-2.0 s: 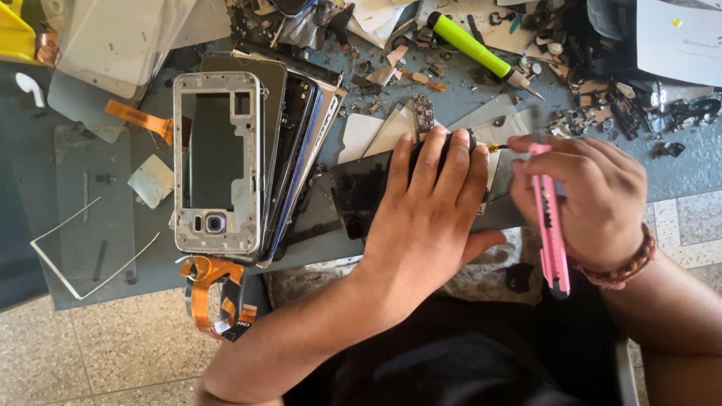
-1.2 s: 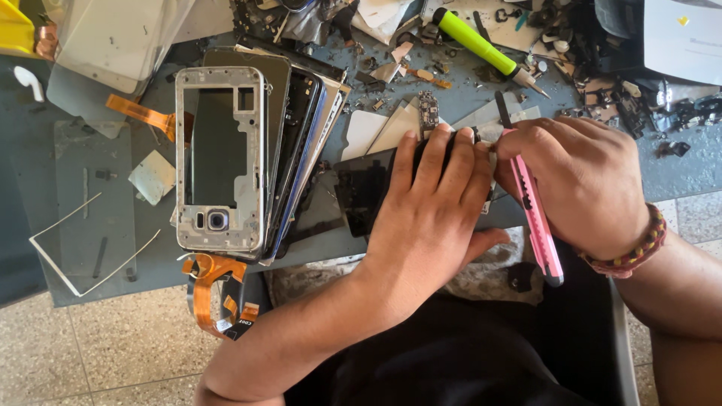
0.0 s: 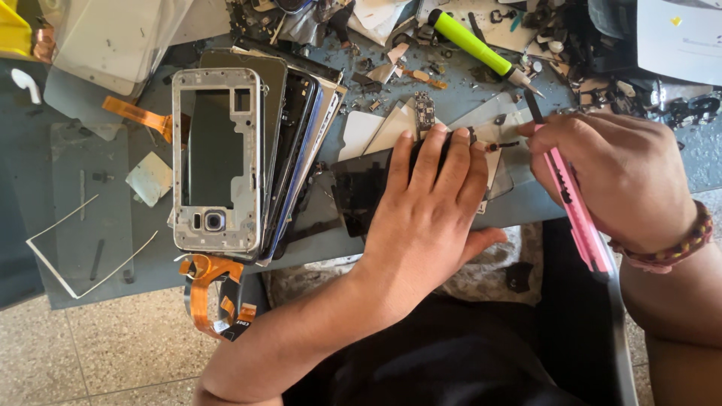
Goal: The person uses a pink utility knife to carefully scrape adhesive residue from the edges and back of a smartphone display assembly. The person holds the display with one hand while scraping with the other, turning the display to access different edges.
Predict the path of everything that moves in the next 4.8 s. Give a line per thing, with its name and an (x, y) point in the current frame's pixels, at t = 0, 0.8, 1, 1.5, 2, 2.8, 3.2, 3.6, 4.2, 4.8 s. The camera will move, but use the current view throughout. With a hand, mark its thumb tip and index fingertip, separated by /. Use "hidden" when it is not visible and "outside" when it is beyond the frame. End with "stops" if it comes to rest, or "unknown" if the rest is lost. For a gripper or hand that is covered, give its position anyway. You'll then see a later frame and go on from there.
pink utility knife: (571, 197) (572, 218) (562, 209) (589, 183) (557, 181) (535, 190) (553, 182) (569, 183) (593, 177) (561, 167)
right hand: (535, 143)/(546, 141) (519, 178)/(537, 166) (512, 171)/(526, 161) (549, 130)/(570, 137) (516, 137)/(541, 128) (515, 141)/(517, 147) (516, 139)/(538, 135) (530, 139)/(553, 134) (557, 131)/(578, 122) (524, 121)/(543, 118)

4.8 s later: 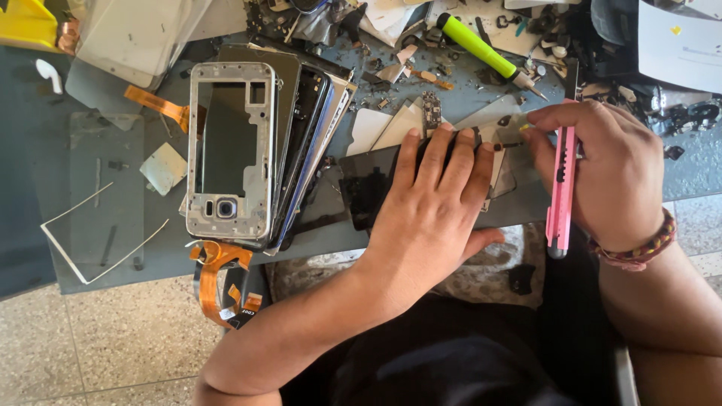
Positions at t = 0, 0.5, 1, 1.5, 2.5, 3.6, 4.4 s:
pink utility knife: (563, 171) (560, 166) (568, 167) (584, 175) (636, 234) (653, 240) (630, 222)
black smartphone display assembly: (415, 180) (417, 179) (416, 180) (417, 180) (415, 177) (434, 169) (447, 170)
left hand: (498, 238)/(482, 146) (502, 237)/(483, 145) (501, 238)/(481, 145) (502, 239)/(482, 146) (484, 242)/(473, 146) (475, 202)/(462, 115) (507, 202)/(502, 141)
right hand: (528, 125)/(546, 123) (525, 129)/(548, 119) (534, 128)/(561, 123) (552, 135)/(576, 123) (591, 157)/(603, 156) (588, 175)/(575, 170) (538, 187)/(550, 182)

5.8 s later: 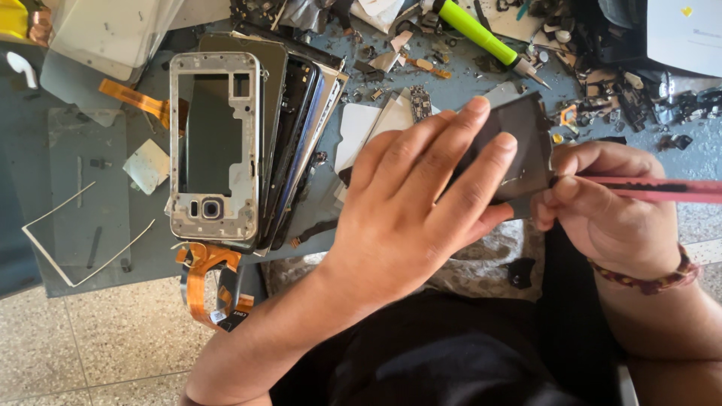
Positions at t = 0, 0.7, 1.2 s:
pink utility knife: (645, 188) (683, 216) (660, 181)
black smartphone display assembly: (463, 171) (460, 240) (461, 258)
left hand: (514, 213)/(507, 135) (493, 205)/(508, 229) (496, 213)/(502, 260)
right hand: (567, 189)/(565, 188) (626, 180)/(622, 154) (598, 183)/(573, 181)

